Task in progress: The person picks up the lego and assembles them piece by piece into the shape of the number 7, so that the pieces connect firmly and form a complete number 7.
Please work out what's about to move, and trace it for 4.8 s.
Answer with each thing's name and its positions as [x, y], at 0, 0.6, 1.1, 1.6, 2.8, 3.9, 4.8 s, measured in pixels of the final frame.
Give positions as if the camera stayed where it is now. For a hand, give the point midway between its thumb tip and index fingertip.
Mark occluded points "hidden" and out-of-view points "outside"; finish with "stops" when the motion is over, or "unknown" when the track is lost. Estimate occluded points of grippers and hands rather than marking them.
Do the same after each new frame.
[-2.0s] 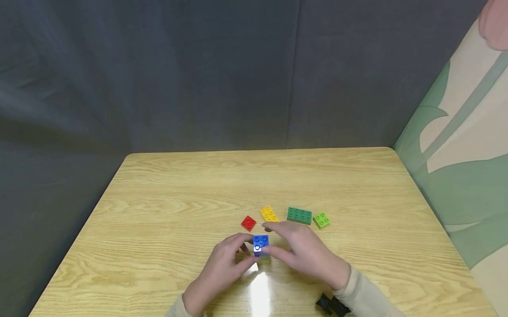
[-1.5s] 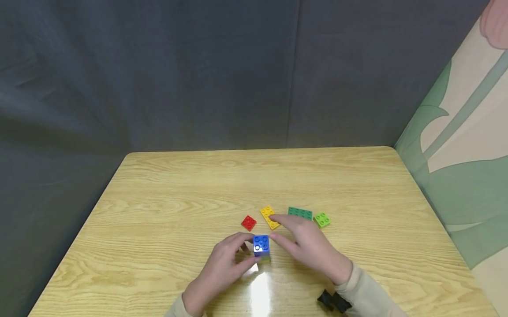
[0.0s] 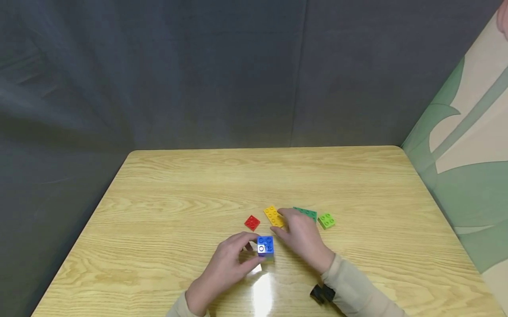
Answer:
yellow 2x4 lego plate: [274, 217] [274, 218] [274, 218] [273, 217] [274, 216] [275, 220] [268, 232]
right hand: [280, 220] [281, 224] [282, 228] [282, 228] [287, 221] [290, 223] [283, 233]

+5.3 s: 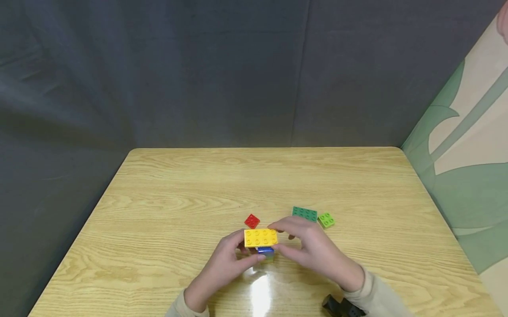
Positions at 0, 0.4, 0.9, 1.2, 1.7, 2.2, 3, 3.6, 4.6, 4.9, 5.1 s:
left hand: [270, 249] [269, 248] [268, 248] [268, 248] [267, 248] [269, 248] [269, 248] [266, 248] [250, 231] [250, 227] [253, 225]

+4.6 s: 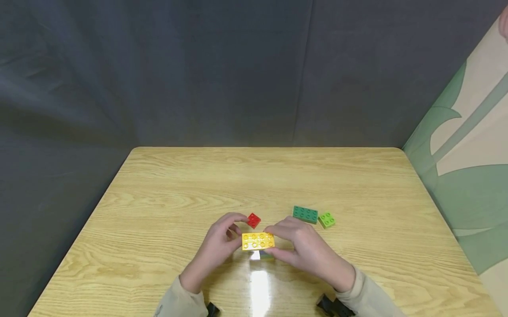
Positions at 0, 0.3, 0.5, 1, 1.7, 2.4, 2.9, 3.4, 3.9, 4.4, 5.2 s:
red 2x2 lego plate: [253, 220] [253, 220] [253, 220] [253, 220] [253, 220] [253, 221] [253, 222] [254, 222] [250, 226] [246, 230] [234, 242]
left hand: [251, 230] [251, 226] [254, 223] [256, 220] [260, 219] [261, 221] [261, 223] [261, 224] [256, 230] [254, 235] [245, 245]

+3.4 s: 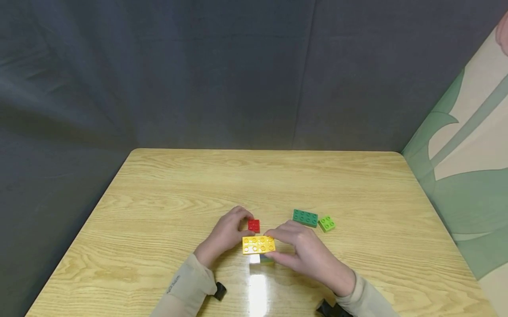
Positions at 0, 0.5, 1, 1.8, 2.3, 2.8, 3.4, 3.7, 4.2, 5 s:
red 2x2 lego plate: [254, 225] [250, 229] [246, 233] [235, 245] stops
left hand: [260, 227] [255, 233] [253, 238] [245, 248] [242, 249] [243, 248] [247, 248] stops

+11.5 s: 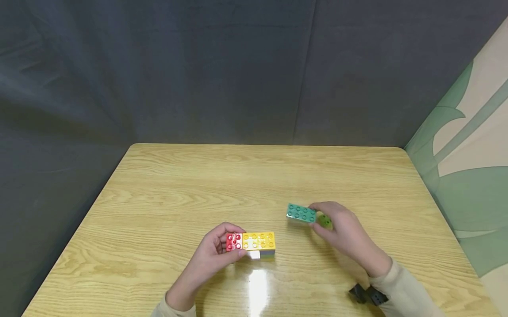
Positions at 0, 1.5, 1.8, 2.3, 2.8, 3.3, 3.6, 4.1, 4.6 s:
dark green 2x4 lego brick: [301, 214] [291, 218] [289, 219] [280, 223] [268, 227] [258, 231] [252, 232] [246, 235] [243, 237]
right hand: [315, 216] [306, 221] [304, 222] [295, 225] [282, 228] [272, 232] [267, 233] [260, 236] [258, 237]

